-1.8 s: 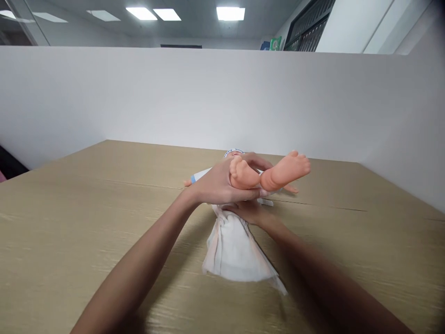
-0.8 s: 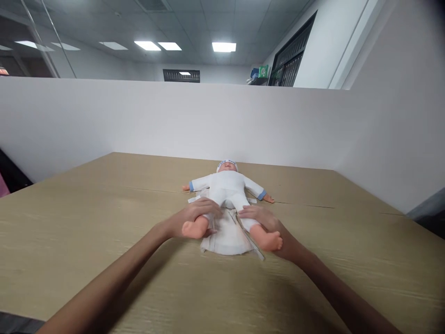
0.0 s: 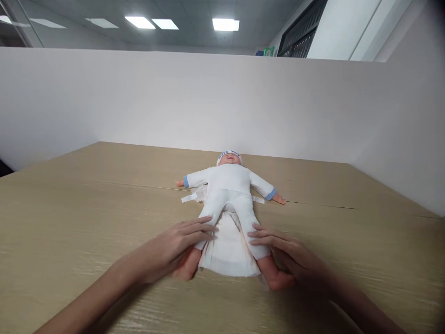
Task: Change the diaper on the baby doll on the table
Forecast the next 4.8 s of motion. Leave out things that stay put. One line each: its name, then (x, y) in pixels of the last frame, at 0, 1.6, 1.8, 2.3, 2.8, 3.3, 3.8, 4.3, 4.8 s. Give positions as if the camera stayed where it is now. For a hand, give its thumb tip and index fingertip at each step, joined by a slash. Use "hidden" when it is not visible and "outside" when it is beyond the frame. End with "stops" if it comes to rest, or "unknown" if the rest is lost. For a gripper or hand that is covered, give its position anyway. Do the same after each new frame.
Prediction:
white diaper with orange print: (228, 239) (227, 213) (228, 211) (228, 219) (229, 221) (228, 223) (228, 215) (222, 222) (226, 222)
left hand: (198, 254)/(220, 243) (215, 183)/(211, 188) (229, 180)/(226, 177) (259, 211)/(254, 200) (258, 213)/(254, 201) (253, 216)/(253, 182) (200, 200)/(199, 196) unknown

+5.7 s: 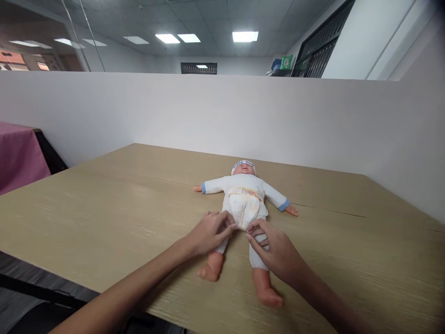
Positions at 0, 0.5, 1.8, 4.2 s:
baby doll in white outfit: (243, 199) (243, 199) (243, 199) outside
left hand: (237, 228)/(233, 231) (241, 222)/(228, 225) (239, 217)/(231, 213) outside
right hand: (248, 233)/(248, 231) (247, 230)/(249, 235) (255, 221)/(258, 225) unknown

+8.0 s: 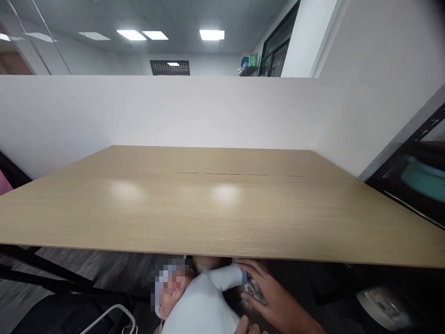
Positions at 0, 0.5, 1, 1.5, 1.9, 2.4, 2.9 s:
baby doll in white outfit: (205, 311) (185, 327) (246, 329) (248, 278) (241, 249) (228, 203) (226, 180)
white diaper with orange print: (252, 289) (255, 278) hidden hidden hidden hidden hidden
left hand: (239, 312)/(251, 305) (200, 313)/(215, 299) (172, 315)/(157, 274) (208, 250)/(203, 232) (200, 231)/(193, 220) (201, 192)/(193, 187) (202, 172)/(194, 165)
right hand: (247, 294)/(235, 267) (204, 304)/(191, 285) (257, 259)/(250, 237) (278, 245)/(274, 239) (269, 228)/(269, 219) (255, 197)/(254, 190) (248, 176)/(250, 172)

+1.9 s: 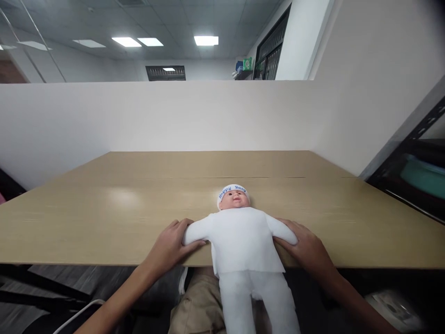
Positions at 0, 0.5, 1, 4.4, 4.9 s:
baby doll in white outfit: (247, 258) (230, 206) (226, 181) (223, 171) (223, 171)
left hand: (203, 241)/(195, 228) (202, 198)/(194, 193) (203, 177)/(194, 170) unknown
right hand: (274, 234)/(274, 224) (257, 201)/(256, 194) (249, 179)/(251, 175) unknown

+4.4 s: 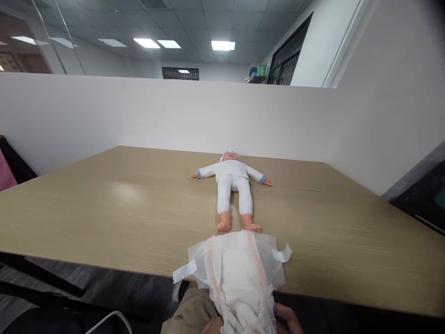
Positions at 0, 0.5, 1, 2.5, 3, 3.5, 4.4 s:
baby doll in white outfit: (232, 176) (232, 176) (232, 176) (228, 157) (228, 158) (232, 167) (230, 173)
white diaper with orange print: hidden (236, 278) (231, 274) (231, 218) (230, 208) stops

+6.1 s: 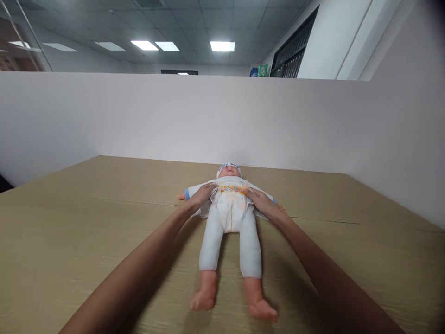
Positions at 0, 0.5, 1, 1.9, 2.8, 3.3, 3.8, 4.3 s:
white diaper with orange print: (230, 207) (232, 233) (232, 236) (232, 250) (230, 242) (229, 243) (228, 249) (230, 247)
left hand: (220, 185)/(221, 190) (220, 206)/(222, 208) unknown
right hand: (243, 188)/(239, 193) (249, 210)/(244, 214) (276, 238)/(281, 243) (258, 219)/(265, 231) (259, 253)/(251, 226) (246, 238)/(243, 237) (209, 228)/(221, 228) (218, 221)/(229, 232)

